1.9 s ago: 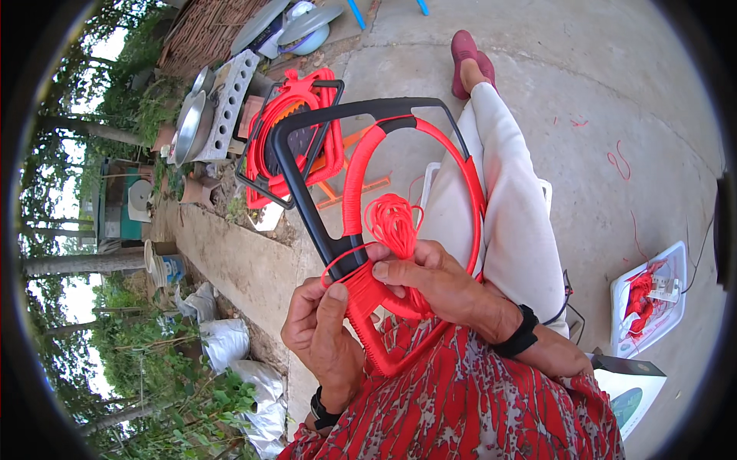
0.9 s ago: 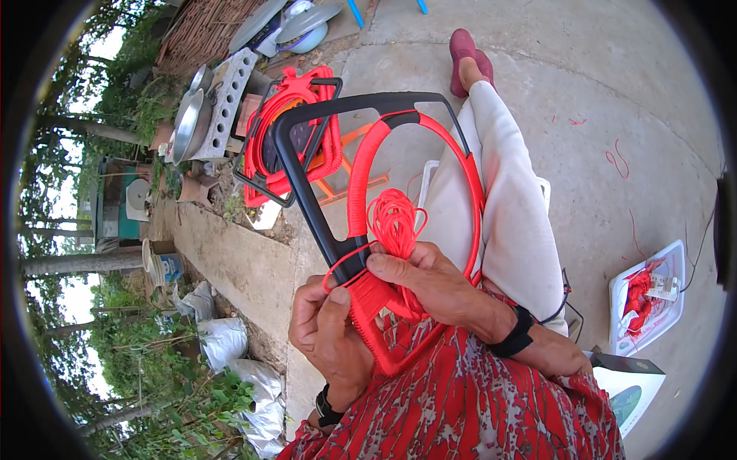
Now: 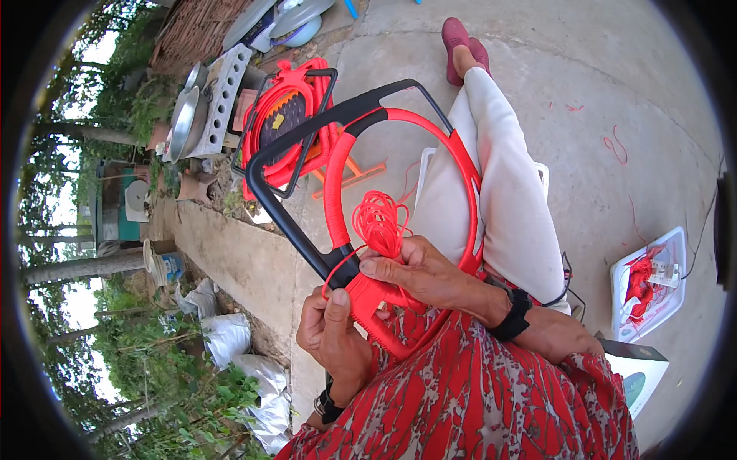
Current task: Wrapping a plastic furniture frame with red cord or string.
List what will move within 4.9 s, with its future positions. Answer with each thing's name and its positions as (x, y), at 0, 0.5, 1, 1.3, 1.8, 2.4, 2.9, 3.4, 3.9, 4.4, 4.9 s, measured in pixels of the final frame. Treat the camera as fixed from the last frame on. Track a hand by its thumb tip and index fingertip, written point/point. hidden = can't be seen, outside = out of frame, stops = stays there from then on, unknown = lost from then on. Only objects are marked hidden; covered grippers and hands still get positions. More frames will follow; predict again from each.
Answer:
black plastic frame partly wrapped in red cord: (371, 209) (365, 210) (363, 211) (363, 211) (364, 211) (363, 212) (372, 200) (411, 178) (451, 175) (448, 178) (459, 172)
bundle of red cord: (386, 242) (381, 244) (378, 244) (378, 245) (369, 244) (376, 242) (402, 213) (441, 182) (475, 189) (494, 194) (501, 200)
left hand: (337, 296)/(343, 301) (333, 304)/(341, 304) (327, 302)/(331, 306) (324, 301)/(329, 307) (326, 299)/(330, 301) (326, 297)/(327, 298) (320, 257)/(322, 255) (384, 220)/(387, 221) (440, 211)/(438, 214) (423, 210)/(430, 208) (403, 211)/(412, 212)
right hand: (366, 266)/(356, 268) (361, 273)/(357, 276) (360, 272)/(356, 271) (359, 264)/(362, 275) (351, 272)/(351, 270) (355, 284)/(349, 267) (374, 231)/(359, 227) (401, 219)/(389, 193) (477, 219)/(460, 202) (473, 213)/(464, 190) (464, 223)/(453, 203)

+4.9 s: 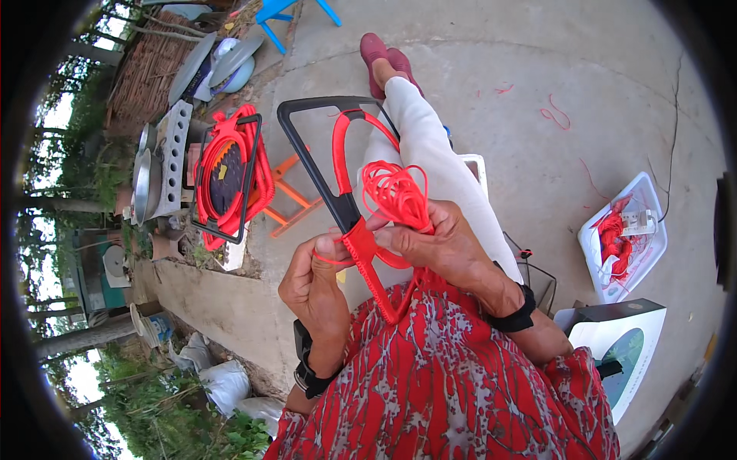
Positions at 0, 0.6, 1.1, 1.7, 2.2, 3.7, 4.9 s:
black plastic frame partly wrapped in red cord: (359, 193) (374, 187) (379, 188) (451, 172) (453, 173) (445, 179) (438, 180)
bundle of red cord: (403, 207) (443, 238) (472, 245) (610, 258) (588, 260) (512, 238) (587, 219)
left hand: (319, 242)/(332, 240) (367, 250)/(365, 241) (374, 229)/(416, 216) (482, 184)/(502, 199) (509, 193)/(520, 208) (478, 220)/(489, 219) (476, 220)/(485, 222)
right hand: (371, 239)/(361, 223) (407, 264)/(407, 236) (449, 258)/(444, 239) (620, 235)/(606, 230) (608, 242)/(594, 249) (494, 248)/(501, 230) (600, 209)/(587, 203)

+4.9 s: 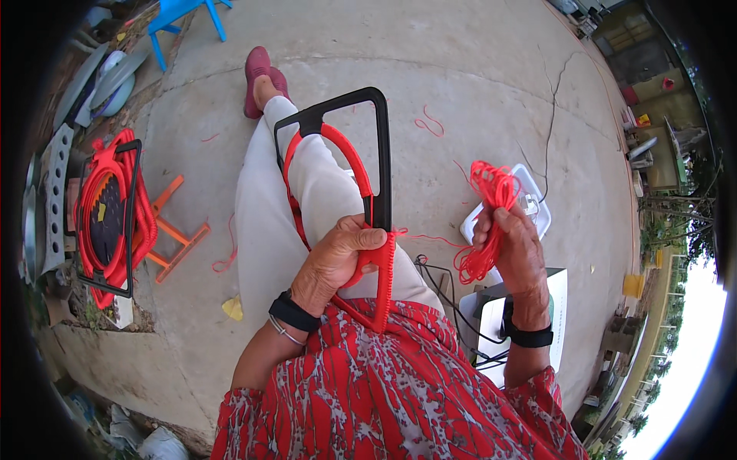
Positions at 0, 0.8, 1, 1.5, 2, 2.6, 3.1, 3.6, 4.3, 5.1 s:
bundle of red cord: (489, 219) (415, 237) (432, 204) (403, 151) (362, 130) (369, 196) (366, 182) (427, 182) (410, 189) (497, 242)
left hand: (383, 234)/(389, 235) (374, 233)/(382, 231) (386, 226)/(391, 229) (391, 222)/(390, 216) (392, 217)/(377, 205) (391, 219)/(390, 208) (392, 219)/(389, 209) (391, 219)/(385, 198) (394, 218)/(383, 192) (390, 214)/(380, 201)
right hand: (502, 209)/(488, 205) (414, 247)/(408, 247) (434, 219)/(440, 210) (362, 198)/(354, 186) (363, 203)/(368, 193) (415, 200)/(420, 202) (391, 187)/(383, 194) (448, 181)/(447, 168) (408, 206)/(400, 164) (493, 275)/(483, 267)

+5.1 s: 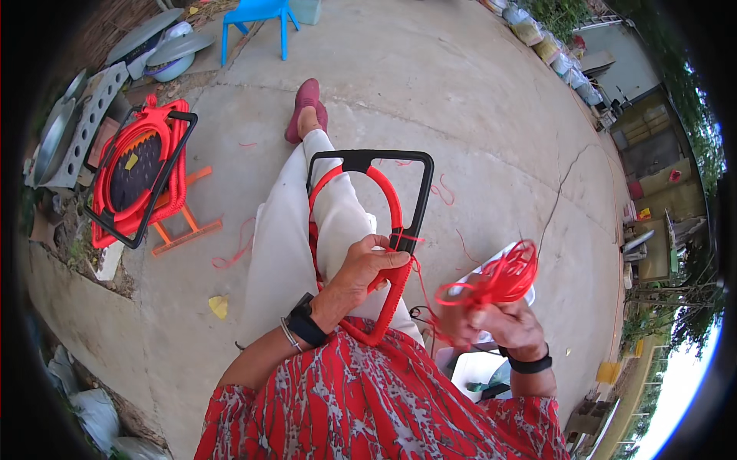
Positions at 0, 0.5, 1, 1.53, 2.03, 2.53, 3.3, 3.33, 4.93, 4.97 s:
bundle of red cord: (493, 285) (549, 279) (453, 271) (427, 275) (436, 286) (433, 291) (437, 261) stops
left hand: (406, 253)/(397, 243) (409, 256)/(411, 250) (408, 255)/(408, 251) (408, 257)/(408, 251) (393, 251)/(400, 257) (393, 250)/(398, 253) (394, 247)/(400, 255) (393, 246)/(399, 255) (399, 256)/(407, 261) (399, 257)/(407, 261)
right hand: (485, 311)/(478, 303) (550, 277)/(546, 244) (445, 264)/(437, 272) (412, 284)/(414, 294) (420, 292)/(425, 303) (423, 291)/(431, 309) (427, 258)/(425, 260) (416, 261)/(418, 266) stops

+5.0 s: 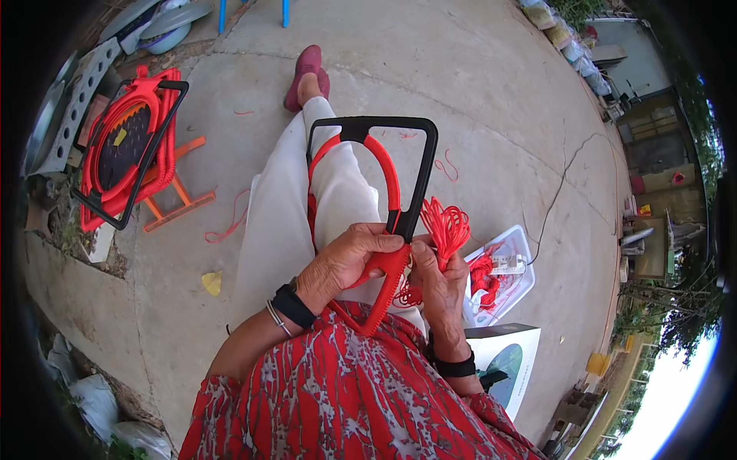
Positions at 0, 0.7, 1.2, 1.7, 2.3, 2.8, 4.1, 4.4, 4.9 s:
bundle of red cord: (438, 246) (398, 195) (450, 161) (381, 219) (392, 216) (368, 204) (417, 264) (426, 282) (441, 282)
left hand: (399, 237)/(408, 241) (405, 233)/(407, 232) (404, 230)/(405, 236) (404, 231)/(406, 236) (403, 231)/(407, 233) (402, 231)/(402, 224) (401, 229)/(404, 229) (401, 230)/(403, 231) (386, 222)/(394, 229)
right hand: (419, 243)/(417, 241) (391, 203)/(385, 192) (466, 179)/(471, 166) (408, 215)/(398, 214) (414, 278)/(413, 276) (368, 205)/(371, 188) (422, 254)/(407, 244) (437, 251)/(440, 270) (433, 289)/(438, 290)

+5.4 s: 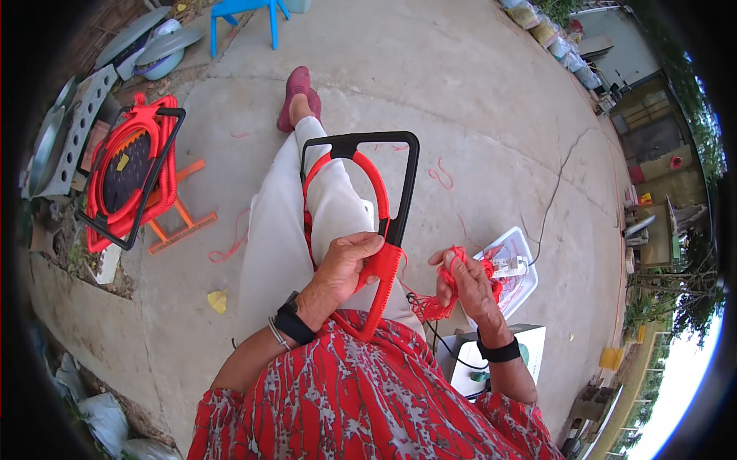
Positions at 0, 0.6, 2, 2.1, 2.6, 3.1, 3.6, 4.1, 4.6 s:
bundle of red cord: (444, 285) (382, 218) (372, 200) (380, 203) (402, 185) (367, 213) (447, 232) (607, 243) (433, 260)
left hand: (378, 236)/(388, 242) (382, 236)/(383, 235) (380, 232)/(387, 234) (383, 231)/(389, 234) (380, 237)/(383, 232) (378, 232)/(386, 229) (379, 233)/(383, 225) (382, 233)/(389, 224) (383, 233)/(391, 229)
right hand: (452, 253)/(434, 265) (361, 223)/(362, 191) (392, 201)/(389, 191) (380, 205)/(375, 200) (373, 219)/(374, 216) (398, 231)/(386, 230) (446, 240)/(452, 232) (603, 227)/(608, 227) (432, 233)/(413, 239)

